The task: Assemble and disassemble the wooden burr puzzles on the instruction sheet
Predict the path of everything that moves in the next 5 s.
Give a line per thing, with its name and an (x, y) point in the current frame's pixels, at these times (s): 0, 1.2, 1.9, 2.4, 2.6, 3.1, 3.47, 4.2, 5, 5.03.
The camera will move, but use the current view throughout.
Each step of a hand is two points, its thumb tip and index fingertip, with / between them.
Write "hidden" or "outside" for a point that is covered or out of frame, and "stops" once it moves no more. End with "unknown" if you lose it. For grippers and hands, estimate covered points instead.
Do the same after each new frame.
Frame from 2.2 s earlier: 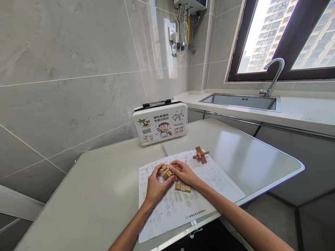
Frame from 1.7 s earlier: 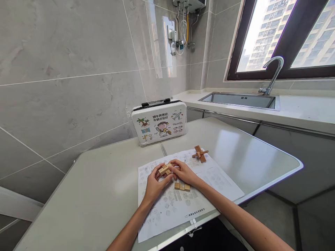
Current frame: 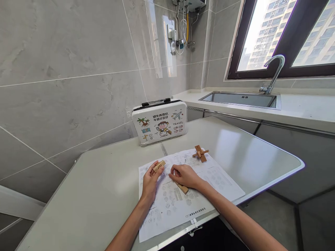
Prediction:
light wooden burr puzzle: (159, 167) (160, 166) (161, 166) (161, 167) (161, 167) (161, 167) (161, 167) (163, 168) (165, 168) (165, 168)
light notched wooden piece: (182, 187) (172, 169) (175, 161) (175, 162) (176, 161) (175, 161) (175, 162) (174, 162) (172, 165) (172, 165)
left hand: (162, 167)/(158, 161) (163, 168)/(159, 161) (164, 168)/(160, 161) (165, 168)/(160, 161) (165, 168)/(161, 161) (165, 168)/(161, 161) (165, 168)/(161, 161) (168, 171)/(162, 162) (172, 174)/(165, 162) (172, 175)/(166, 162)
right hand: (170, 177)/(173, 177) (171, 166)/(172, 162) (173, 162)/(171, 163) (172, 165)/(171, 163) (173, 163)/(172, 163) (173, 163)/(171, 160) (173, 163)/(170, 161) (172, 165)/(170, 159) (171, 167)/(170, 164) (171, 167)/(169, 164)

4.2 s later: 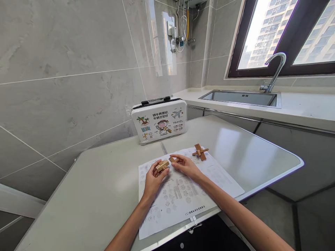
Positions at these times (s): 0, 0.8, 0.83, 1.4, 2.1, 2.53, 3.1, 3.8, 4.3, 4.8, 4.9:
light wooden burr puzzle: (162, 167) (165, 167) (165, 167) (167, 168) (167, 168) (165, 168) (165, 168) (169, 169) (178, 153) (186, 152) (188, 151)
left hand: (168, 169)/(162, 160) (172, 173)/(165, 160) (172, 173)/(165, 161) (174, 177)/(168, 161) (174, 175)/(167, 160) (170, 173)/(165, 161) (172, 173)/(166, 160) (175, 177)/(167, 159) (172, 172)/(166, 160) (172, 172)/(169, 163) (172, 173)/(169, 164)
right hand: (172, 163)/(170, 158) (170, 165)/(169, 163) (170, 165)/(169, 163) (170, 168)/(167, 163) (171, 167)/(167, 163) (167, 173)/(168, 169) (170, 166)/(169, 169) (171, 162)/(176, 173) (181, 152)/(181, 155) unknown

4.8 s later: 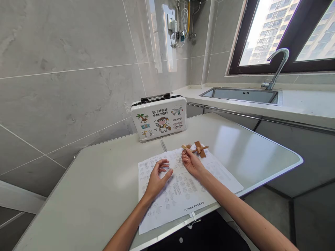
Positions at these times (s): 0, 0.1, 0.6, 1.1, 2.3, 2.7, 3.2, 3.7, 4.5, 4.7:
left hand: (171, 169)/(168, 161) (171, 170)/(168, 161) (173, 170)/(173, 173) stops

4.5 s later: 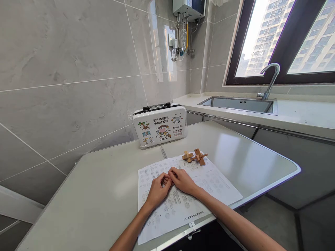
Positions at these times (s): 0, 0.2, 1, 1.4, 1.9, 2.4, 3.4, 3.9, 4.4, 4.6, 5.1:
dark wooden burr puzzle: (199, 157) (199, 157) (199, 157) (199, 157) (199, 157) (199, 157) (199, 156) (198, 155) (176, 159) (173, 161) (166, 171)
left hand: (174, 178)/(174, 182) (173, 178)/(174, 182) (173, 178)/(173, 182) (173, 178)/(173, 182) (173, 178)/(174, 182) (173, 179)/(173, 182) (174, 179)/(173, 182) (173, 179)/(173, 182) (171, 177)/(172, 181) (164, 172)/(167, 175) (166, 177)/(165, 164)
right hand: (170, 173)/(171, 179) (170, 173)/(171, 179) (170, 174)/(171, 178) (170, 173)/(171, 179) (170, 173)/(171, 179) (170, 173)/(171, 179) (194, 153)/(191, 160) (194, 153)/(191, 158) (173, 164)/(171, 171) (171, 169)/(170, 177) (166, 179)/(172, 190)

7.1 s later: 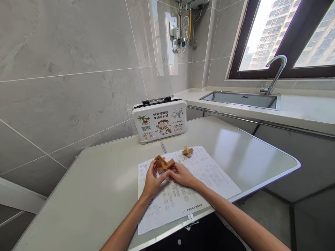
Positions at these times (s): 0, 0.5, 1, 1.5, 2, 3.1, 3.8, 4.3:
dark wooden burr puzzle: (164, 165) (161, 164) (155, 162) (158, 162) (165, 167) (171, 165) stops
left hand: (169, 171)/(163, 158) (168, 170)/(162, 159) (159, 164)/(157, 157) (162, 166)/(159, 159) (171, 175)/(165, 163) (172, 174)/(169, 161) (165, 170)/(170, 166) (164, 170)/(169, 168)
right hand: (166, 170)/(167, 171) (168, 164)/(166, 162) (166, 168)/(167, 167) (167, 171)/(167, 166) (169, 173)/(162, 164) (167, 168)/(168, 165) stops

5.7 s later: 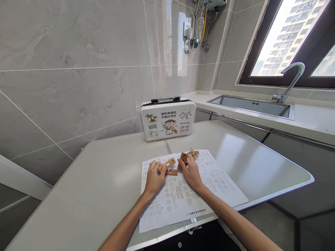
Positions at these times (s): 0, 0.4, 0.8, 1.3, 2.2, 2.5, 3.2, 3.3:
dark wooden burr puzzle: hidden hidden hidden (170, 175) (158, 164) (157, 164) (151, 164) (151, 164)
dark slotted wooden slat: (167, 165) (173, 176) (172, 178) hidden hidden hidden hidden hidden
dark slotted wooden slat: (182, 160) (179, 160) (176, 163) hidden hidden hidden hidden hidden
left hand: (165, 164)/(166, 171) (169, 170)/(167, 178) (170, 174)/(163, 180) (173, 180)/(170, 168) (162, 166)/(157, 158) (162, 167)/(156, 158) (172, 175)/(175, 169) (173, 176)/(177, 172)
right hand: (180, 159)/(182, 165) (179, 160)/(179, 163) (178, 163)/(176, 163) (176, 166)/(170, 165) (181, 165)/(177, 162) (180, 165)/(177, 162) (183, 161)/(186, 151) (185, 160)/(189, 149)

